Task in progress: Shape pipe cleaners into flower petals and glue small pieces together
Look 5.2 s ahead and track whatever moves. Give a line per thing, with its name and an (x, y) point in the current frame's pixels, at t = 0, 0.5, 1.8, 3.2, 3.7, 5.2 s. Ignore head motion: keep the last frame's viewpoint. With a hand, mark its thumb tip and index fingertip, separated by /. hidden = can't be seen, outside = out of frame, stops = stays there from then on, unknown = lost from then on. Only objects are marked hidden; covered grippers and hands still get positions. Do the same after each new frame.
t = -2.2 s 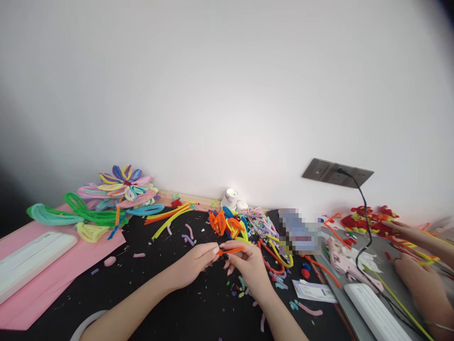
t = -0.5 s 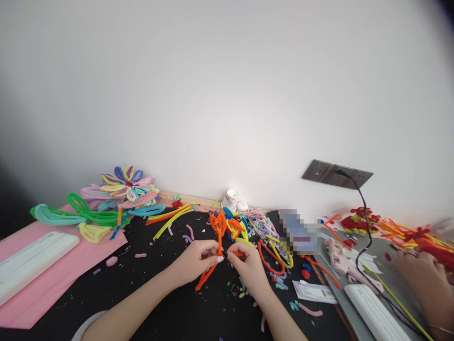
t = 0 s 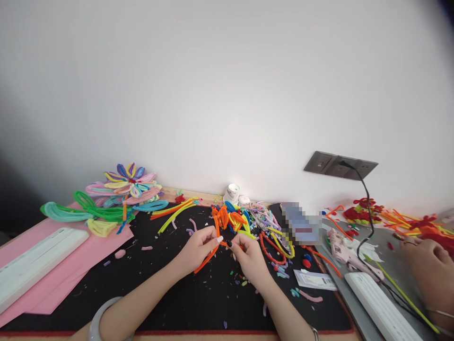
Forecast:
orange pipe cleaner petal: (216, 246) (220, 243) (221, 240) (222, 247) (220, 239) (227, 249)
left hand: (226, 235)/(212, 245) (228, 236)/(220, 242) (225, 235)/(219, 242) (229, 246)/(220, 249) (224, 235)/(216, 241) (232, 254)/(221, 254)
right hand: (228, 240)/(236, 254) (220, 252)/(224, 242) (222, 244)/(225, 250) (236, 232)/(230, 248) (245, 226)/(247, 234) (226, 241)/(229, 248)

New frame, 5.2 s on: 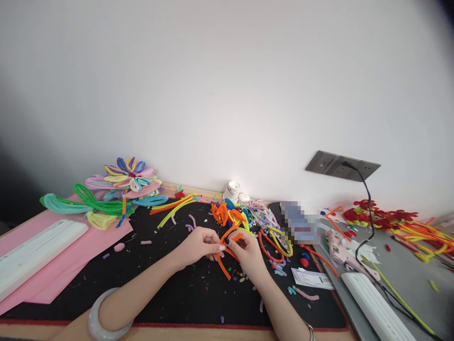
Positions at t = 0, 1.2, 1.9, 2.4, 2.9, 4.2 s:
orange pipe cleaner petal: (226, 246) (224, 234) (225, 236) (225, 241) (225, 252) (224, 236)
left hand: (231, 251)/(220, 251) (226, 232)/(217, 235) (228, 240)/(216, 246) (229, 252)/(217, 256) (231, 265)/(215, 265) (219, 238)/(224, 236)
right hand: (225, 239)/(228, 245) (225, 239)/(228, 243) (228, 236)/(231, 237) (224, 239)/(229, 249) (223, 242)/(222, 247) (232, 232)/(236, 239)

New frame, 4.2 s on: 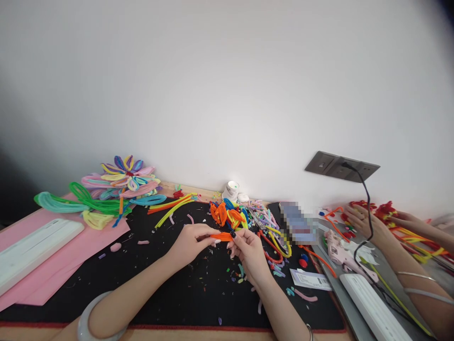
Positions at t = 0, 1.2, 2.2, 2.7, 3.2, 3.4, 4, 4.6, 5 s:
orange pipe cleaner petal: (222, 237) (223, 246) (224, 245) (215, 256) (224, 247) (224, 247) (216, 252) (221, 246) (212, 257)
left hand: (218, 239)/(222, 237) (220, 242)/(215, 253) (219, 242)/(218, 254) (226, 249)/(214, 266) (215, 240)/(219, 251) (216, 241)/(220, 251) (226, 245)/(216, 263) (222, 243)/(213, 260) (226, 246)/(216, 263)
right hand: (230, 232)/(235, 240) (224, 240)/(230, 253) (222, 240)/(229, 254) (223, 247)/(231, 264) (224, 247)/(231, 252) (224, 247)/(230, 252) (224, 242)/(232, 255) (221, 241)/(227, 251) (226, 244)/(227, 257)

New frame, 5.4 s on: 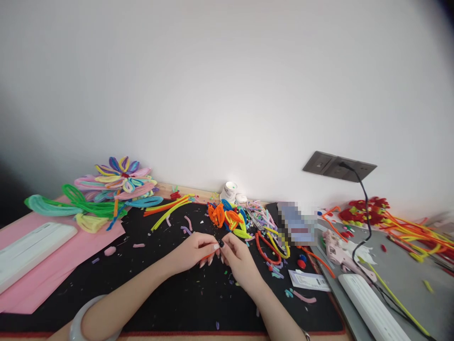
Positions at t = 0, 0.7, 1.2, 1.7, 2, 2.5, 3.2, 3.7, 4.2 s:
orange pipe cleaner petal: (211, 252) (218, 238) (218, 242) (213, 248) (213, 247) (216, 241) (215, 237) (218, 235) (218, 234)
left hand: (224, 244)/(215, 256) (220, 233)/(213, 241) (222, 239)/(209, 248) (221, 237)/(206, 250) (218, 234)/(204, 248) (218, 230)/(204, 247) (212, 224)/(201, 242) stops
right hand: (220, 241)/(224, 252) (224, 236)/(225, 248) (226, 239)/(228, 254) (223, 244)/(224, 258) (223, 246)/(223, 261) (227, 240)/(227, 254) (224, 239)/(225, 257) (225, 235)/(226, 252) (227, 233)/(230, 250)

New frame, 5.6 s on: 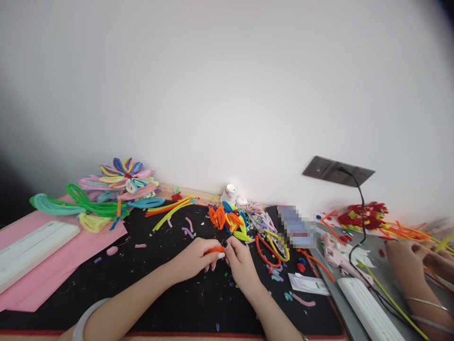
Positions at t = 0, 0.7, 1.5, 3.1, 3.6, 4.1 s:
orange pipe cleaner petal: (216, 250) (211, 261) (219, 243) hidden hidden hidden
yellow-green pipe cleaners: (169, 214) (169, 214) (169, 214) (173, 209) (174, 205) (198, 218)
left hand: (224, 252)/(215, 262) (226, 248)/(215, 266) (221, 237)/(211, 248) (171, 212)/(175, 210) (173, 206)/(177, 203) (201, 219)/(199, 215)

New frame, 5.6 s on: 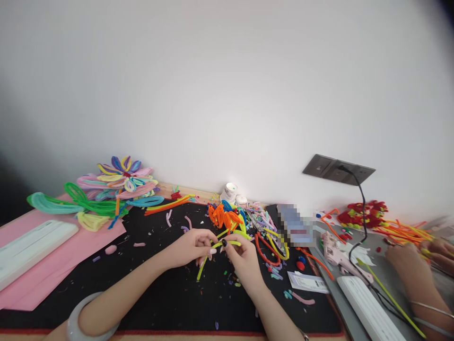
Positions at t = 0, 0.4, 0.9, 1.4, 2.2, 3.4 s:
yellow-green pipe cleaners: (214, 246) (213, 237) stops
left hand: (219, 252)/(217, 247) (215, 233)/(210, 234) (217, 237)/(219, 231) (217, 238)/(218, 234) (216, 235)/(216, 234) (215, 229)/(211, 231)

